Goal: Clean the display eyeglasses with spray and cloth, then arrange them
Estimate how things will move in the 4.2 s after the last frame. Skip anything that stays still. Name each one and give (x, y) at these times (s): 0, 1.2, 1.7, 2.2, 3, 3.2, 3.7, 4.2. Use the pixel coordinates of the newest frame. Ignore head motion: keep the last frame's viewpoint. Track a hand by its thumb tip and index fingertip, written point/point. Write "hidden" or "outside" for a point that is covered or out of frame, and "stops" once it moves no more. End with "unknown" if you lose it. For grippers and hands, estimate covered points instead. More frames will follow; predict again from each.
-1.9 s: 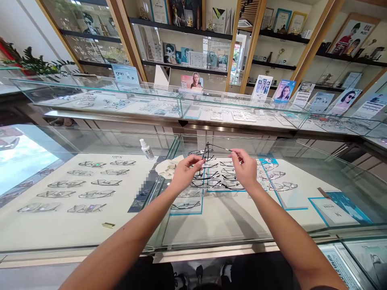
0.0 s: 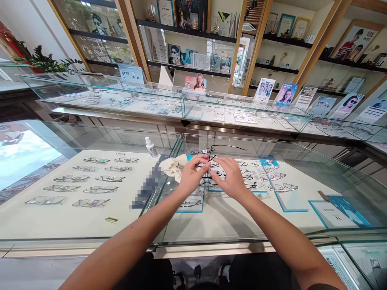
thin black-framed eyeglasses: (210, 160) (220, 161) (231, 134) (217, 123) (219, 121) (225, 119) (226, 119) (222, 120)
small white spray bottle: (151, 148) (149, 146) (179, 129) (187, 122) (194, 126) (199, 132) (180, 115) (156, 133)
left hand: (211, 163)/(209, 165) (159, 149)/(154, 148) (173, 108)/(189, 131) (188, 103)/(197, 128) (200, 113)/(201, 135) (208, 121)/(204, 141) (189, 115)/(188, 124) (162, 136)/(158, 134)
right hand: (212, 171)/(212, 163) (219, 167)/(213, 167) (228, 136)/(223, 143) (215, 126)/(209, 138) (218, 121)/(212, 131) (224, 118)/(217, 126) (225, 117)/(217, 125) (222, 119)/(215, 127)

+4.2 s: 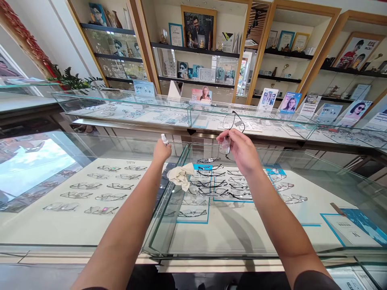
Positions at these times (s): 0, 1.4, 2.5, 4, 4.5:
beige cleaning cloth: (180, 176) (181, 172) (205, 147) (217, 155) (227, 157)
left hand: (170, 145)/(167, 143) (190, 161)/(185, 159) (207, 138)/(208, 123) (219, 142)/(217, 132) (222, 159)/(228, 143)
right hand: (228, 131)/(221, 138) (229, 129)/(222, 137) (226, 133)/(219, 141) (225, 132)/(221, 141) (235, 127)/(229, 132)

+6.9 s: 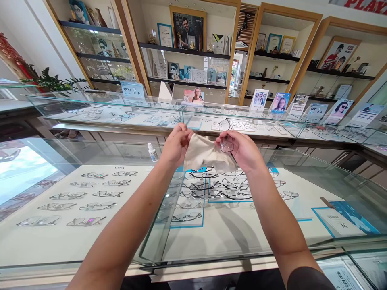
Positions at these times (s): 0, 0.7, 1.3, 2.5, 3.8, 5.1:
thin black-framed eyeglasses: (226, 135) (231, 133) (233, 131) (206, 147) stops
beige cleaning cloth: (206, 153) (216, 152) (217, 150) (193, 153) (203, 150) (202, 141)
left hand: (192, 132)/(184, 131) (204, 148)/(200, 147) (196, 135)/(193, 134) (195, 131)/(188, 138) (206, 135)/(201, 143) (207, 138)/(203, 138)
right hand: (226, 129)/(222, 136) (230, 127)/(228, 133) (233, 127)/(229, 130) (203, 143)/(201, 152) (201, 146)/(199, 156) (200, 148)/(199, 158)

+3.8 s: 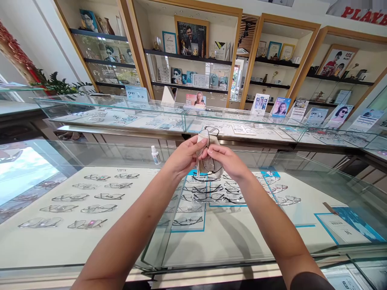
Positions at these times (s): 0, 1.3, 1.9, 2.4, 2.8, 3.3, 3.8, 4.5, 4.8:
beige cleaning cloth: (207, 153) (206, 145) (207, 144) (204, 154) (204, 145) (205, 146) (204, 145) (201, 148) (203, 148)
left hand: (211, 139)/(205, 146) (211, 142)/(207, 141) (208, 135)/(206, 142) (209, 147)/(206, 144) (214, 143)/(210, 142) (203, 135)/(209, 143) (210, 142)/(207, 143) (208, 143)/(201, 145) (200, 134)/(201, 144)

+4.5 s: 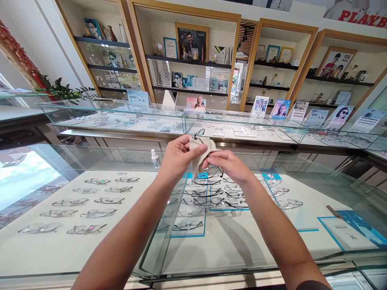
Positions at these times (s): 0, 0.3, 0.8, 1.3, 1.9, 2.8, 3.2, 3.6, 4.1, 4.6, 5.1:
thin black-framed eyeglasses: (208, 155) (209, 155) (208, 155) (210, 151) (207, 158) (209, 154) (209, 156) (211, 150) (219, 140) (215, 141) (214, 142)
beige cleaning cloth: (200, 151) (202, 152) (199, 153) (202, 144) (202, 151) (202, 153) (202, 151) (200, 154) (207, 164) (210, 166) (206, 167)
left hand: (207, 147)/(200, 148) (199, 138)/(200, 147) (203, 142)/(199, 147) (211, 149)/(207, 139) (200, 138)/(199, 153) (201, 142)/(203, 153) (208, 143)/(204, 150) (194, 133)/(205, 143) (211, 147)/(208, 166) (216, 148)/(217, 161) (216, 149)/(217, 158)
right hand: (206, 159)/(203, 169) (206, 158)/(203, 168) (205, 158)/(204, 164) (209, 152)/(207, 155) (202, 160)/(200, 166) (208, 156)/(208, 165) (206, 157)/(206, 166) (213, 150)/(210, 156) (221, 141)/(217, 145) (215, 144)/(211, 146) (213, 145)/(206, 148)

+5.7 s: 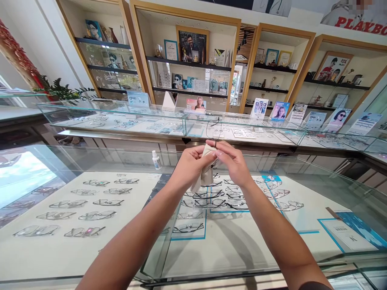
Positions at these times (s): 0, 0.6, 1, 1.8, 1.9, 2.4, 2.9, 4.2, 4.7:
thin black-framed eyeglasses: (213, 141) (221, 140) (219, 142) (216, 142) (219, 143) (219, 142) (220, 143) (225, 141) (230, 139)
beige cleaning cloth: (205, 166) (213, 162) (210, 164) (208, 162) (211, 162) (211, 163) (214, 167) (205, 157) (215, 150)
left hand: (219, 154)/(215, 159) (222, 156)/(223, 155) (216, 149)/(216, 159) (219, 155)/(217, 156) (221, 156)/(219, 157) (223, 161)/(218, 160) (219, 153)/(215, 164) (203, 139)/(204, 148) (221, 153)/(224, 162)
right hand: (215, 151)/(204, 143) (221, 144)/(219, 147) (220, 149)/(217, 149) (217, 149)/(211, 146) (219, 146)/(214, 148) (219, 144)/(215, 149) (219, 146)/(217, 150) (228, 139)/(225, 142) (225, 141)/(226, 146)

